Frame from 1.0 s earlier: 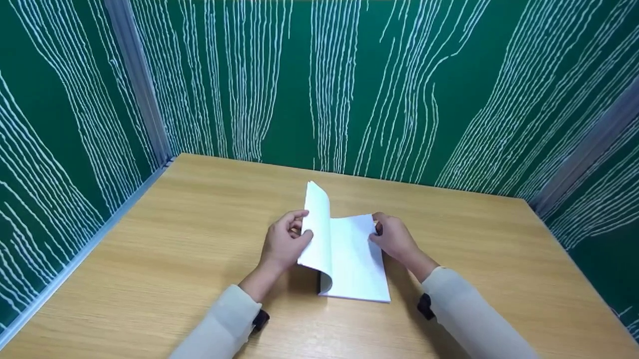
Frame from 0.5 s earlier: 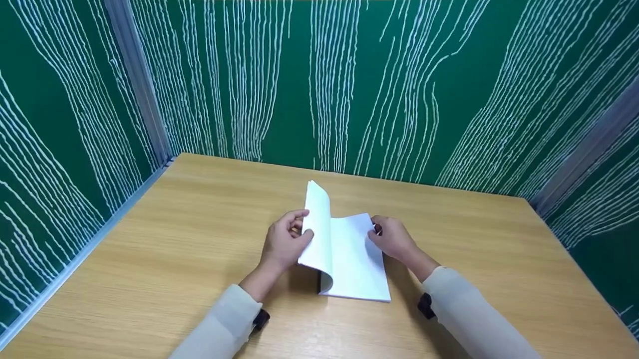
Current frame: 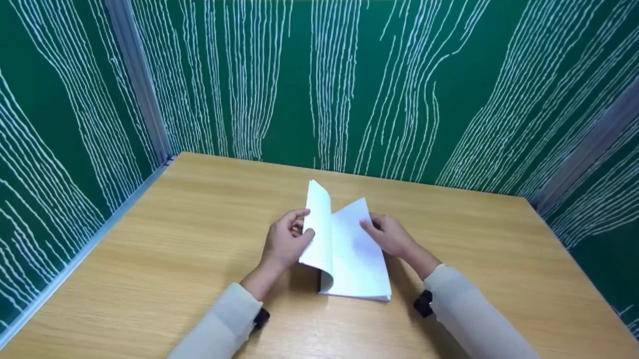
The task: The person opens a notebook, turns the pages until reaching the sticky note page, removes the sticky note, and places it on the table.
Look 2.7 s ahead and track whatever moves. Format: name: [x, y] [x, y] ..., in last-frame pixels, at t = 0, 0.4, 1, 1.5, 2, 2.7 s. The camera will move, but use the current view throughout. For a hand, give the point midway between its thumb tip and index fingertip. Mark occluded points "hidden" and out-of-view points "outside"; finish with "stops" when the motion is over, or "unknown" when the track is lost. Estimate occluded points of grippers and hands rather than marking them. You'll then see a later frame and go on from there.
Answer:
right hand: [373, 216] [367, 217] [346, 232] [340, 233] [354, 246] [364, 255]

